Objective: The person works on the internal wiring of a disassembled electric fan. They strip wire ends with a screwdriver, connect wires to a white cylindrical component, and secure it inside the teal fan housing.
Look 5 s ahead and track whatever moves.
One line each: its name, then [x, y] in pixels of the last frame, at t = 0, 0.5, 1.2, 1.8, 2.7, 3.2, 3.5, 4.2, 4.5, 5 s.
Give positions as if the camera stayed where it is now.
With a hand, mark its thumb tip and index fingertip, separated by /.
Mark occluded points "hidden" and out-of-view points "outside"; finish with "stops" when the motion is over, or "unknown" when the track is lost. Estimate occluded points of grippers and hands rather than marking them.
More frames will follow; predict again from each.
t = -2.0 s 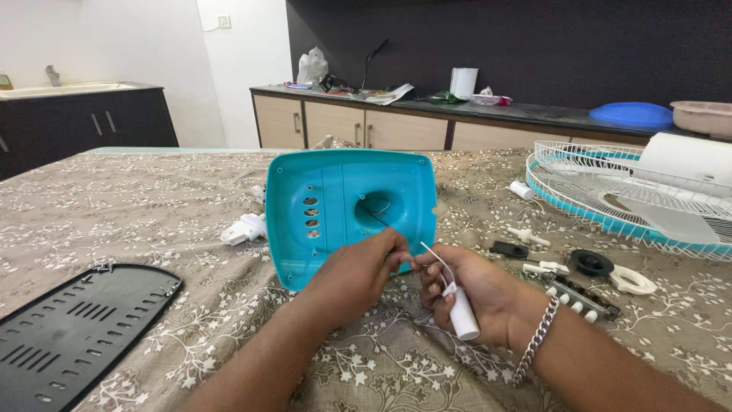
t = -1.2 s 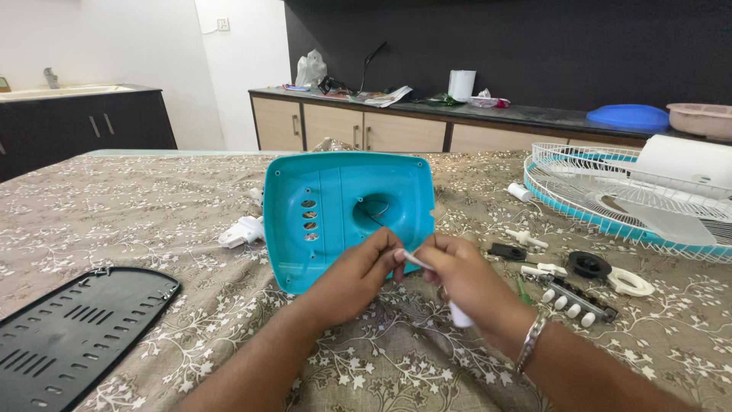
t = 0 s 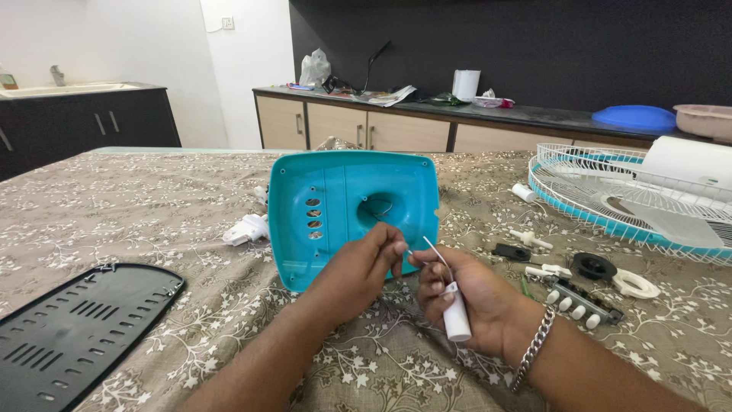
white cylindrical capacitor with wire leads: [456, 317] [451, 273] [451, 273] [452, 273] [452, 268] [456, 320] [452, 306] [446, 299] [450, 296] [400, 263]
left hand: [399, 245]/[399, 251] [398, 254]/[401, 274] [386, 231]/[400, 251] [399, 255]/[400, 270] [398, 252]/[403, 270] [395, 263]/[391, 260] [383, 250]/[386, 221] [387, 235]/[388, 219] [373, 223]/[370, 212] [357, 220]/[351, 213]
right hand: [421, 251]/[422, 260] [416, 271]/[418, 264] [412, 257]/[405, 266] [416, 269]/[408, 252] [416, 268]/[414, 264] [416, 258]/[412, 273] [424, 238]/[425, 264] [427, 245]/[408, 245] [434, 231]/[409, 229] [378, 213]/[370, 196]

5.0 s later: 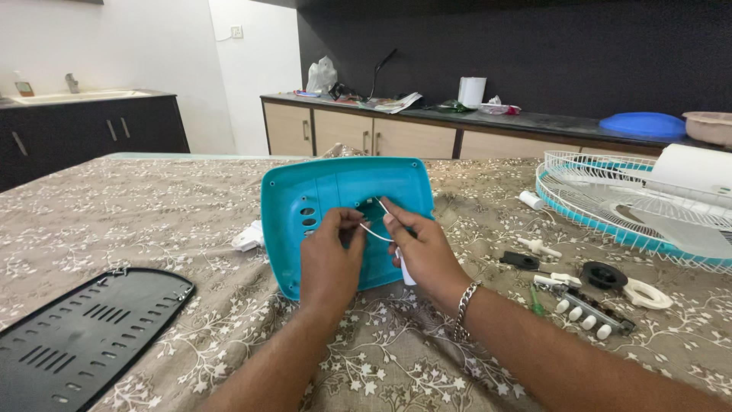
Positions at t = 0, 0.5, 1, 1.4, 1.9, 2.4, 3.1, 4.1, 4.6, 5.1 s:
white cylindrical capacitor with wire leads: [407, 270] [406, 282] [406, 283] [407, 281] [403, 278] [403, 273] [381, 308] [361, 329] [367, 346] [363, 346]
green-handled screwdriver: [536, 302] [536, 302] [536, 302] [536, 302] [536, 302] [536, 302] [536, 302] [531, 287] [482, 215] [475, 220]
left hand: [364, 226]/[358, 220] [364, 226]/[348, 223] [367, 231]/[370, 219] [369, 231]/[367, 224] [368, 230]/[364, 226] [365, 226]/[362, 223] [395, 236]/[406, 247] [409, 262]/[399, 252] [418, 329]/[421, 320] [421, 320]/[416, 308]
right hand: [385, 220]/[377, 202] [384, 228]/[377, 225] [381, 229]/[376, 229] [380, 226]/[374, 246] [377, 223]/[375, 239] [378, 223]/[371, 232] [427, 259]/[438, 268] [518, 270]/[498, 272] [472, 222]/[456, 218] [454, 210]/[446, 234]

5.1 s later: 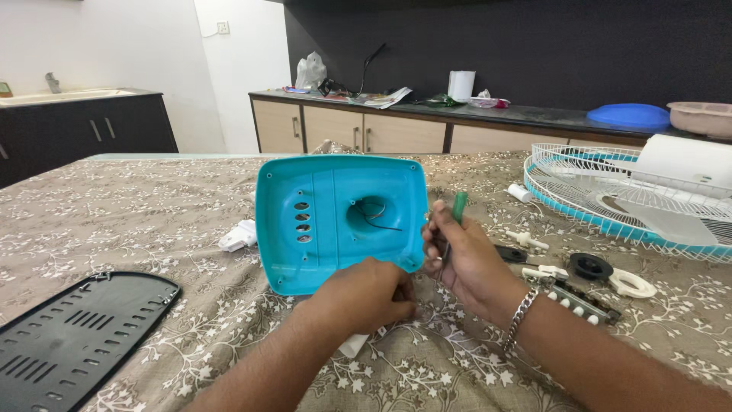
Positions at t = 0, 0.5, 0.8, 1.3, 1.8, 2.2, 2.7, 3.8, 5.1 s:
green-handled screwdriver: [456, 214] [441, 254] [444, 209] [429, 222] [430, 222] [427, 224] [420, 224] [427, 232] [441, 228]
left hand: [411, 315]/[406, 303] [395, 306]/[391, 297] [400, 305]/[404, 295] [401, 306]/[399, 296] [400, 306]/[401, 296] [400, 305]/[400, 295] [397, 303]/[402, 294] [399, 307]/[391, 299] [395, 310]/[384, 305]
right hand: [441, 205]/[434, 229] [449, 225]/[431, 241] [441, 202]/[427, 218] [426, 215]/[419, 243] [426, 216]/[418, 241] [418, 219]/[419, 243] [412, 218]/[414, 246] [403, 226]/[419, 247] [418, 224]/[428, 243]

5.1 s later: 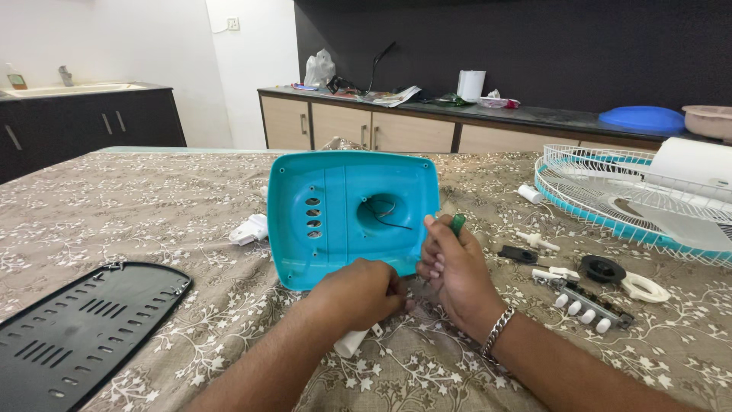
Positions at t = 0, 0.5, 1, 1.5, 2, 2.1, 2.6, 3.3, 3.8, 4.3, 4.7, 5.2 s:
white cylindrical capacitor with wire leads: [351, 341] [393, 290] [422, 291] [434, 297] [438, 309] [438, 309] [438, 308] [437, 307] [434, 307] [432, 309] [432, 307] [434, 304]
green-handled screwdriver: [456, 227] [453, 234] [426, 238] [430, 236] [428, 247] [428, 245] [423, 250] [434, 242] [429, 245] [421, 249] [426, 245] [427, 244]
left hand: [405, 308]/[394, 303] [387, 230]/[390, 227] [386, 236]/[383, 238] [383, 247]/[379, 245] [382, 256]/[387, 242] [381, 256]/[386, 242] [383, 249]/[382, 243] [395, 257]/[395, 237] [387, 254]/[387, 234] [392, 251]/[390, 239] [386, 251]/[386, 242] [387, 261]/[386, 246]
right hand: [431, 222]/[441, 241] [429, 224]/[422, 226] [399, 242]/[399, 249] [407, 239]/[405, 249] [400, 253]/[402, 259] [401, 250]/[404, 258] [396, 254]/[400, 256] [408, 247]/[408, 253] [399, 252]/[396, 257] [395, 260]/[395, 257] [399, 249]/[395, 253] [404, 248]/[398, 256]

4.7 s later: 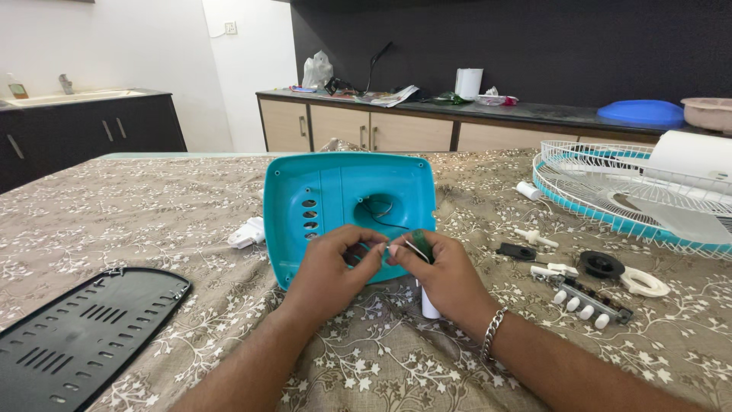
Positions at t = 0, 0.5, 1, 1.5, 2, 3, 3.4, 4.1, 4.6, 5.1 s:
white cylindrical capacitor with wire leads: [429, 306] [431, 302] [436, 304] [442, 306] [443, 307] [444, 296] [441, 306] [442, 292] [445, 304] [436, 297]
green-handled screwdriver: [421, 244] [422, 243] [411, 274] [419, 237] [419, 239] [429, 230] [423, 236] [436, 224] [428, 234] [424, 237]
left hand: [381, 251]/[381, 242] [383, 261]/[381, 247] [382, 263]/[385, 264] [378, 265]/[380, 239] [379, 268]/[378, 254] [371, 258]/[370, 238] [380, 264]/[379, 249] [377, 256]/[378, 234] [383, 260]/[384, 242] [380, 254]/[377, 246]
right hand: [395, 249]/[391, 253] [400, 248]/[395, 255] [403, 281]/[403, 260] [395, 249]/[397, 269] [395, 252]/[410, 272] [397, 241]/[403, 253] [396, 251]/[408, 267] [408, 231]/[402, 244] [399, 250]/[396, 262] [395, 248]/[400, 255]

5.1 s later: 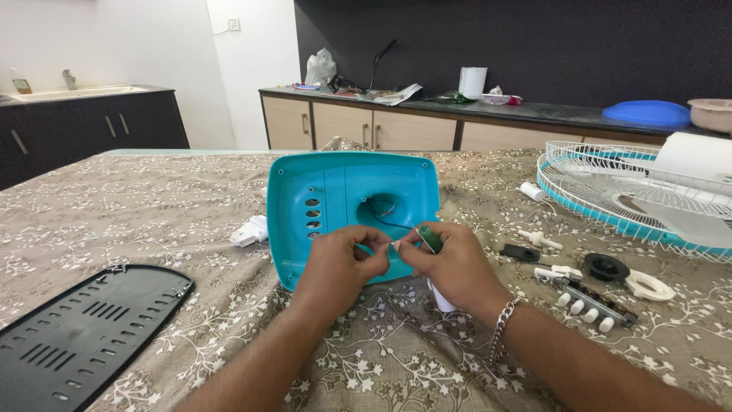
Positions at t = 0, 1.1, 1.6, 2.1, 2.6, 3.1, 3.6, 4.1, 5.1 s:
white cylindrical capacitor with wire leads: [441, 299] [438, 303] [409, 306] [400, 302] [390, 298] [390, 298] [390, 298] [390, 298] hidden
green-handled screwdriver: [430, 238] [436, 240] [444, 231] [494, 220] [476, 219] [421, 244] [412, 249] [448, 238] [464, 261]
left hand: [385, 254]/[382, 246] [371, 236]/[375, 237] [422, 296]/[406, 249] [440, 307]/[427, 303] [404, 255]/[404, 231] [399, 226]/[395, 226] [391, 219]/[392, 206] [396, 221]/[396, 211] [435, 300]/[430, 287]
right hand: [401, 248]/[406, 255] [404, 244]/[407, 254] [415, 226]/[412, 232] [503, 193]/[474, 206] [499, 209]/[466, 203] [418, 227]/[396, 221] [412, 230]/[393, 236] [458, 203]/[438, 207] [459, 234]/[466, 233]

